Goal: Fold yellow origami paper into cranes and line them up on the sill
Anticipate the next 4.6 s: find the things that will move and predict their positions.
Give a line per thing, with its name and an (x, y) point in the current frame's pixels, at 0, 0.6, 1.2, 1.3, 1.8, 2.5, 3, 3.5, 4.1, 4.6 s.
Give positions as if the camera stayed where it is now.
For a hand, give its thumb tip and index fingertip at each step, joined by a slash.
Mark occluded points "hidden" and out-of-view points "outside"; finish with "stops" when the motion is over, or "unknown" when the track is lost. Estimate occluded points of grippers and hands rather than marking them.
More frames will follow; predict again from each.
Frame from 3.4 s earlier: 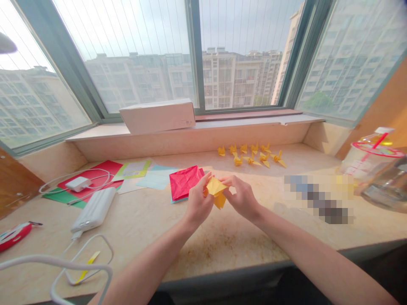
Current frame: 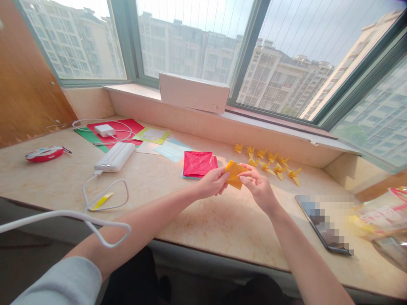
folded yellow origami paper: (235, 174) (241, 171) (238, 177) (239, 178) (239, 179) (236, 182) (235, 182) (241, 182) (236, 180) (238, 175)
left hand: (233, 173)/(232, 180) (238, 181)/(237, 186) (232, 177)/(229, 184) (233, 180)/(230, 187) (235, 180)/(232, 185) (231, 181)/(233, 185) (230, 181)/(229, 188) (235, 179)/(233, 189) (236, 177)/(234, 185) (236, 179)/(236, 182)
right hand: (242, 178)/(238, 177) (248, 173)/(245, 172) (240, 176)/(244, 164) (239, 177)/(242, 166) (243, 177)/(241, 170) (240, 179)/(242, 173) (238, 181)/(238, 177) (245, 182)/(241, 181) (239, 179)/(240, 177) (243, 172)/(244, 165)

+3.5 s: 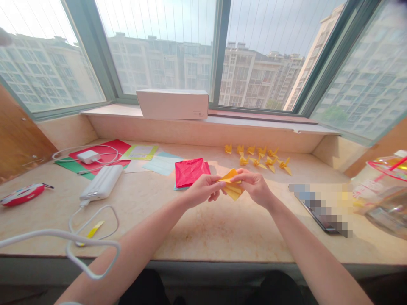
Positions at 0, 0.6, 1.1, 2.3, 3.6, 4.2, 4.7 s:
folded yellow origami paper: (233, 185) (227, 183) (229, 178) (222, 178) (226, 184) (222, 176) (223, 176)
left hand: (226, 183)/(227, 192) (226, 180)/(227, 189) (227, 183)/(229, 185) (226, 179)/(225, 185) (229, 180)/(222, 190) (230, 181)/(223, 186) (220, 171)/(225, 180)
right hand: (236, 183)/(232, 183) (230, 182)/(231, 180) (232, 175)/(233, 167) (227, 178)/(226, 181) (230, 177)/(223, 178) (233, 177)/(225, 173) (237, 177)/(227, 173)

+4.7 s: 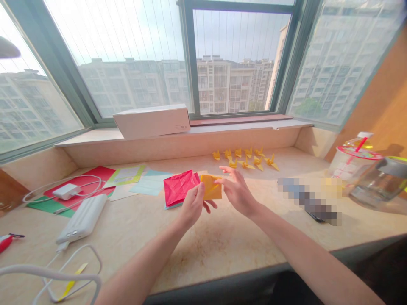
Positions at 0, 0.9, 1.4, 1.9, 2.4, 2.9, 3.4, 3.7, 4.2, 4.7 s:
folded yellow origami paper: (211, 186) (211, 184) (218, 187) (215, 187) (215, 192) (218, 200) (210, 188) (211, 187) (213, 184) (214, 185)
left hand: (206, 183)/(215, 190) (207, 182)/(215, 186) (214, 192)/(216, 187) (212, 188)/(214, 187) (214, 189)/(216, 196) (218, 196)/(217, 203) (203, 182)/(215, 188) (201, 182)/(208, 182) (197, 179)/(198, 182) (197, 178)/(201, 178)
right hand: (225, 185)/(215, 183) (217, 191)/(218, 192) (224, 184)/(223, 179) (222, 182)/(222, 179) (222, 179)/(220, 176) (217, 188)/(215, 188) (216, 191)/(210, 184) (218, 188)/(212, 182) (221, 190)/(212, 187) (223, 190)/(213, 190)

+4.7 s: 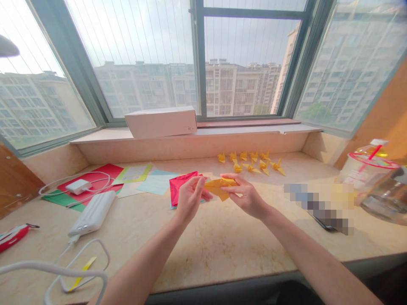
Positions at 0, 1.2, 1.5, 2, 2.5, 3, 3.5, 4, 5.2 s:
folded yellow origami paper: (221, 186) (226, 195) (229, 199) (232, 199) (230, 202) (231, 203) (236, 205) (235, 207) (232, 207)
left hand: (204, 179)/(208, 180) (216, 188)/(217, 192) (218, 190)/(219, 193) (214, 184)/(215, 187) (218, 189)/(217, 194) (219, 191)/(220, 197) (219, 190)/(223, 190) (219, 190)/(220, 194) (219, 191)/(216, 193)
right hand: (229, 192)/(220, 191) (225, 190)/(222, 189) (223, 192)/(222, 193) (224, 192)/(223, 191) (223, 193)/(222, 196) (221, 197)/(220, 197) (225, 198)/(224, 203) (224, 199)/(224, 203) (221, 200)/(221, 198)

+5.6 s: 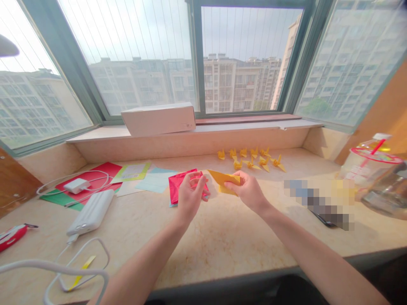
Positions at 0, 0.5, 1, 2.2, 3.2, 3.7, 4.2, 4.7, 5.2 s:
folded yellow origami paper: (225, 180) (212, 177) (211, 181) (218, 186) (218, 193) (221, 193) (216, 191) (219, 198) (222, 199)
left hand: (208, 178)/(205, 178) (212, 183)/(219, 181) (210, 182)/(216, 181) (222, 190)/(225, 191) (222, 192)/(225, 183) (219, 188)/(227, 183) (215, 184)/(223, 185) (222, 188)/(227, 188) (225, 191)/(224, 191)
right hand: (225, 184)/(228, 183) (220, 197)/(210, 189) (221, 199)/(213, 191) (227, 188)/(220, 179) (224, 189)/(221, 186) (224, 186)/(225, 180) (227, 182)/(220, 179) (221, 187)/(221, 179) (222, 185)/(223, 181)

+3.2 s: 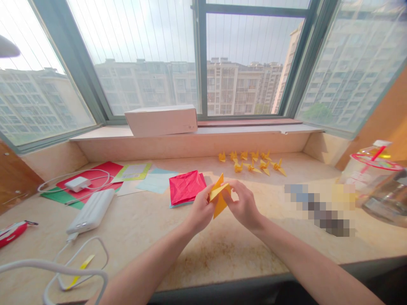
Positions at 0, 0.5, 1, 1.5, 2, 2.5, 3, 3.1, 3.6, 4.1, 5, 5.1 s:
left hand: (223, 194)/(227, 185) (220, 190)/(228, 186) (216, 186)/(224, 187) (223, 190)/(228, 190) (226, 193)/(225, 193) (231, 204)/(225, 197) (230, 197)/(230, 202) (229, 197)/(230, 202) (224, 193)/(227, 199) (218, 201)/(218, 202) (222, 195)/(224, 200) (222, 194)/(225, 199)
right hand: (225, 191)/(222, 188) (225, 188)/(226, 182) (228, 184)/(222, 181) (223, 189)/(222, 181) (223, 188)/(225, 183) (228, 182)/(228, 182) (230, 180)/(230, 174) (228, 182)/(227, 175) (227, 184)/(229, 185) (225, 190)/(222, 188) (226, 198)/(218, 196) (226, 197)/(219, 196)

